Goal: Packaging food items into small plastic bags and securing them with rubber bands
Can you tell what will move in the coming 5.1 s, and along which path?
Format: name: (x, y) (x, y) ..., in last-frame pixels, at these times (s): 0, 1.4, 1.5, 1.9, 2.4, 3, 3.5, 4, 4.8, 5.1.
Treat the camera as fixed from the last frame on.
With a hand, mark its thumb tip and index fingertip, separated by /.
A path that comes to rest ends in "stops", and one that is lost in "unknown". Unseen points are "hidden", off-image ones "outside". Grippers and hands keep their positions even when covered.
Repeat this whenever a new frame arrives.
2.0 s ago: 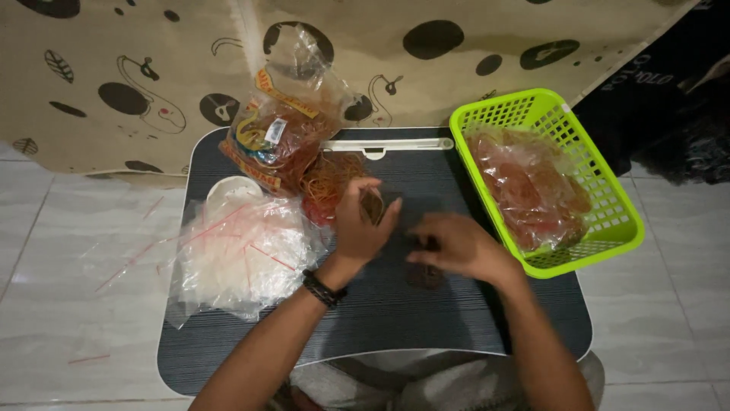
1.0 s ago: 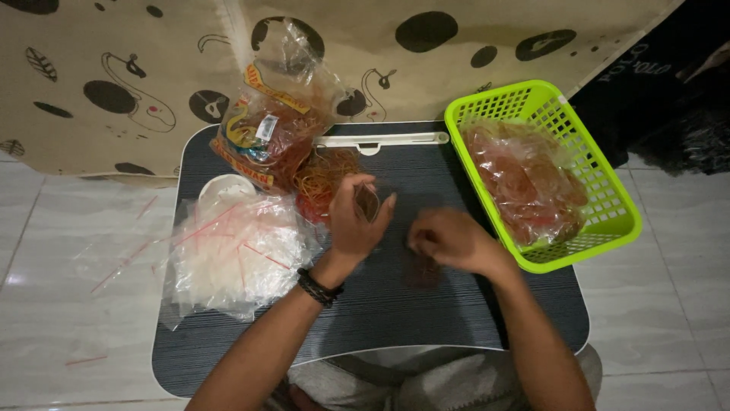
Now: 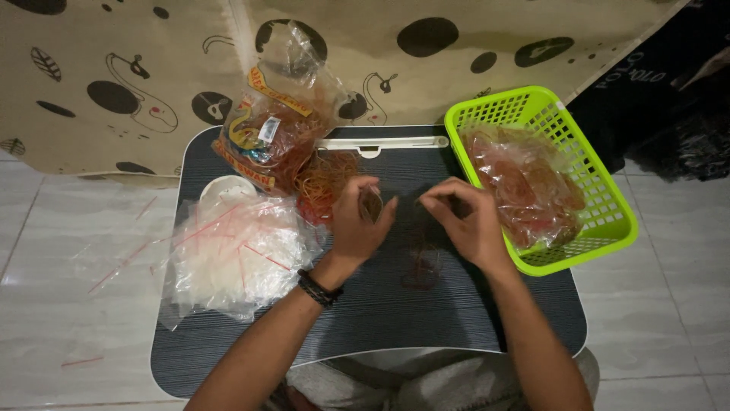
small clear plastic bag: (368, 207) (360, 203) (359, 204) (367, 205) (370, 206) (368, 206) (366, 204) (366, 204) (384, 211) (384, 211)
thin brownish rubber band: (417, 217) (405, 199) (404, 205) (407, 199) (410, 193) (391, 213) (391, 200) (399, 191) (406, 218) (409, 214)
left hand: (395, 201)/(376, 182) (382, 192)/(367, 180) (383, 192)/(366, 180) (391, 197)/(374, 184) (393, 197)/(376, 184) (390, 196)/(373, 182) (388, 194)/(371, 180) (389, 194)/(371, 181) (400, 206)/(392, 186) (398, 206)/(393, 187)
right hand: (421, 199)/(420, 198) (418, 201)/(403, 191) (410, 212)/(406, 204) (417, 214)/(418, 216) (421, 173)/(428, 146) (392, 221)/(388, 211) (398, 207)/(396, 206) (409, 185)/(407, 187) (423, 228)/(420, 233) (432, 228)/(432, 232)

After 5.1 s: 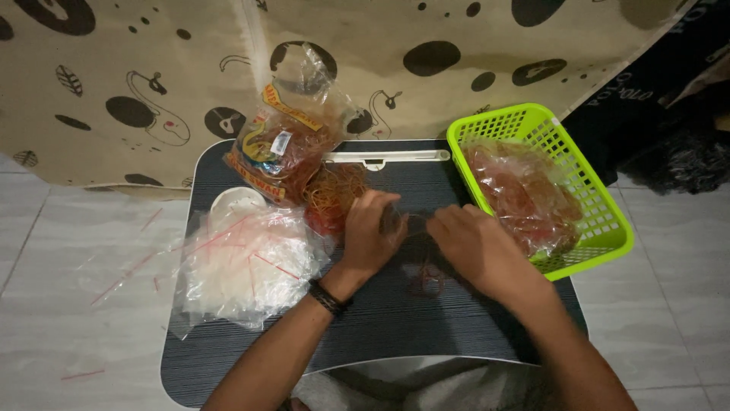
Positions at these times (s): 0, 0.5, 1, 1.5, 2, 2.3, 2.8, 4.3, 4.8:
thin brownish rubber band: (416, 224) (401, 215) hidden hidden hidden hidden hidden hidden hidden
left hand: (404, 217)/(399, 198) (401, 220)/(404, 201) (398, 214)/(400, 196) (402, 216)/(401, 200) (409, 209)/(395, 197) (408, 210)/(395, 198) (409, 212)/(395, 197) (411, 229)/(412, 212) (411, 216)/(399, 199)
right hand: (439, 237)/(438, 241) (411, 221)/(409, 226) (406, 231)/(394, 213) (407, 234)/(401, 222) (424, 264)/(434, 249) (417, 247)/(420, 237) (434, 237)/(432, 232) (401, 222)/(403, 177) (436, 249)/(427, 224)

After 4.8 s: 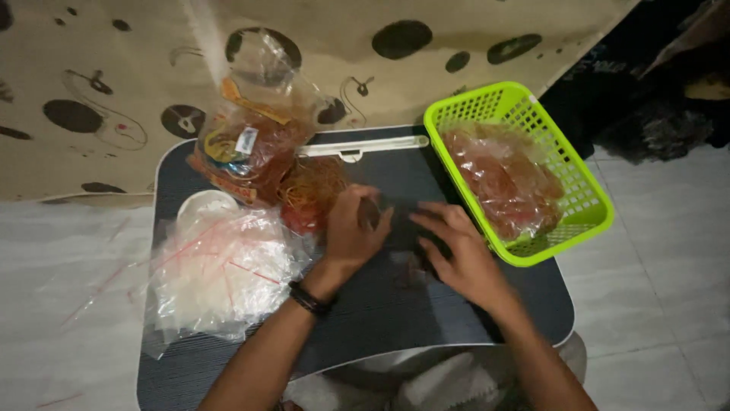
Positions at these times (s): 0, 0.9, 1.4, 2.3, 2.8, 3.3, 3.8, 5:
left hand: (391, 211)/(377, 194) (389, 209)/(378, 193) (389, 215)/(382, 198) (385, 210)/(381, 195) (400, 220)/(376, 194) (394, 210)/(376, 197) (394, 211)/(378, 199) (398, 223)/(387, 214)
right hand: (419, 244)/(407, 219) (434, 238)/(431, 239) (390, 222)/(383, 217) (383, 241)/(371, 220) (410, 265)/(409, 248) (424, 265)/(418, 252) (436, 249)/(428, 246) (362, 243)/(375, 240)

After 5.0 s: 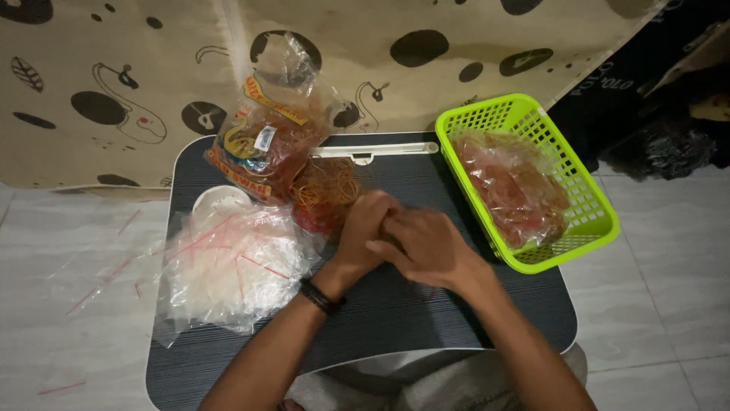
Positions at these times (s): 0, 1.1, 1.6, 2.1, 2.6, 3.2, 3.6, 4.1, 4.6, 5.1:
left hand: (407, 223)/(397, 214) (402, 211)/(389, 205) (403, 212)/(390, 203) (395, 214)/(392, 206) (399, 215)/(393, 208) (400, 213)/(388, 206) (404, 220)/(394, 213) (399, 209)/(387, 204) stops
right hand: (373, 240)/(386, 238) (435, 265)/(433, 260) (407, 216)/(404, 220) (386, 242)/(377, 236) (375, 243)/(386, 247) (395, 249)/(386, 219) (381, 231)/(385, 228) (413, 265)/(410, 245) (415, 253)/(409, 253) (423, 224)/(424, 226)

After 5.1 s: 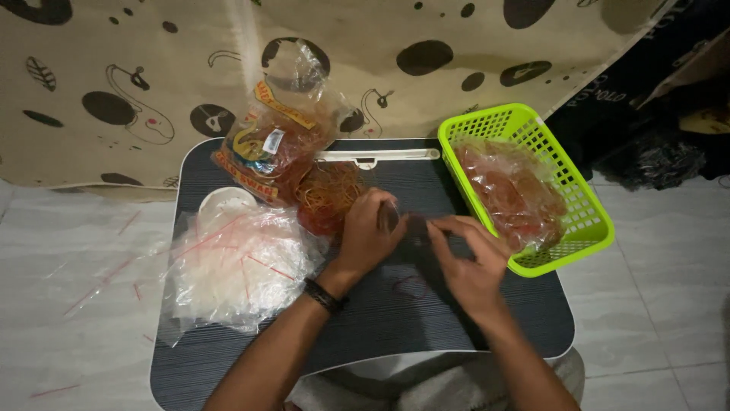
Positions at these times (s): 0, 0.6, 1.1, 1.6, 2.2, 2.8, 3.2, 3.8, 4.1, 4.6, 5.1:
red rubber band: (409, 288) (409, 288) (409, 288) (409, 288) (409, 288) (409, 288) (427, 262) (408, 232) (397, 222) hidden hidden
left hand: (406, 214)/(394, 201) (405, 212)/(392, 203) (402, 213)/(389, 206) (394, 213)/(391, 209) (404, 219)/(397, 210) (405, 214)/(393, 203) (405, 216)/(395, 204) (406, 221)/(399, 210) (404, 217)/(401, 212) (406, 214)/(391, 206) (396, 207)/(402, 174)
right hand: (428, 225)/(431, 227) (410, 214)/(411, 221) (415, 213)/(414, 218) (398, 215)/(398, 219) (383, 227)/(390, 225) (416, 279)/(416, 264) (430, 261)/(429, 258) (413, 233)/(417, 233) (402, 223)/(402, 219) (408, 248)/(416, 214) (401, 206)/(390, 201)

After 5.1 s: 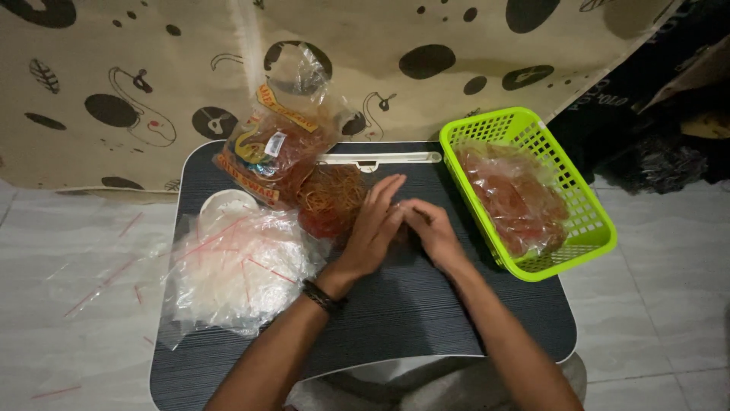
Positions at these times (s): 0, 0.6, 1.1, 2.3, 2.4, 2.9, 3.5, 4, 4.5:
left hand: (398, 209)/(403, 177) (394, 204)/(398, 214) (398, 210)/(402, 206) (391, 201)/(399, 210) (391, 201)/(399, 210) (397, 206)/(399, 210) (389, 205)/(394, 210) stops
right hand: (402, 209)/(391, 204) (421, 197)/(415, 208) (424, 197)/(416, 204) (412, 198)/(407, 205) (412, 199)/(408, 204) (408, 201)/(404, 206) (414, 201)/(408, 206) (418, 197)/(409, 212) (418, 210)/(409, 219)

